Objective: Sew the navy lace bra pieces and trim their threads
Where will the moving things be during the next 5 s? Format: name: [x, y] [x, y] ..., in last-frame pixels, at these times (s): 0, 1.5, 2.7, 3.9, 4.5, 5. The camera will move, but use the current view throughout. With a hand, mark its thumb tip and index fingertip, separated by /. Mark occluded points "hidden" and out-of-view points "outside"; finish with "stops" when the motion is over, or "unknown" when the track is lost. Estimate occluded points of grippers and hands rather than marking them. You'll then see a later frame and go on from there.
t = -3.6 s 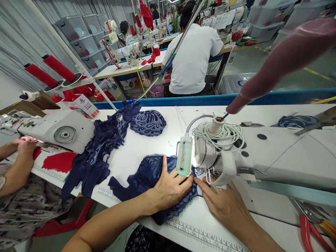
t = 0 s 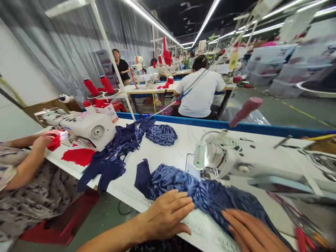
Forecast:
navy lace bra: [202, 194] [203, 201] [202, 200] [199, 197] [199, 204] [197, 202]
left hand: [192, 239]/[193, 206] [213, 251]/[210, 210] [199, 193]/[200, 188] [194, 182]/[191, 182] outside/[207, 217] [169, 233]/[176, 209]

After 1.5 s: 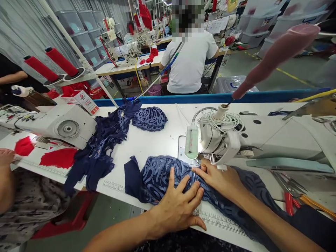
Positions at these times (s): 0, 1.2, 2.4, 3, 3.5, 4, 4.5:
navy lace bra: [197, 182] [196, 183] [192, 181] [193, 186] [191, 185] [192, 188] [193, 189]
left hand: [208, 230]/[204, 190] [193, 177]/[193, 171] [187, 166]/[184, 165] [209, 244]/[202, 198] [165, 217]/[170, 196] [191, 180]/[188, 160] [190, 180]/[191, 178]
right hand: [194, 168]/[205, 174] [204, 179]/[201, 180] [207, 195]/[191, 187] [187, 166]/[194, 169] [226, 244]/[218, 215] [201, 176]/[196, 172] [205, 179]/[202, 181]

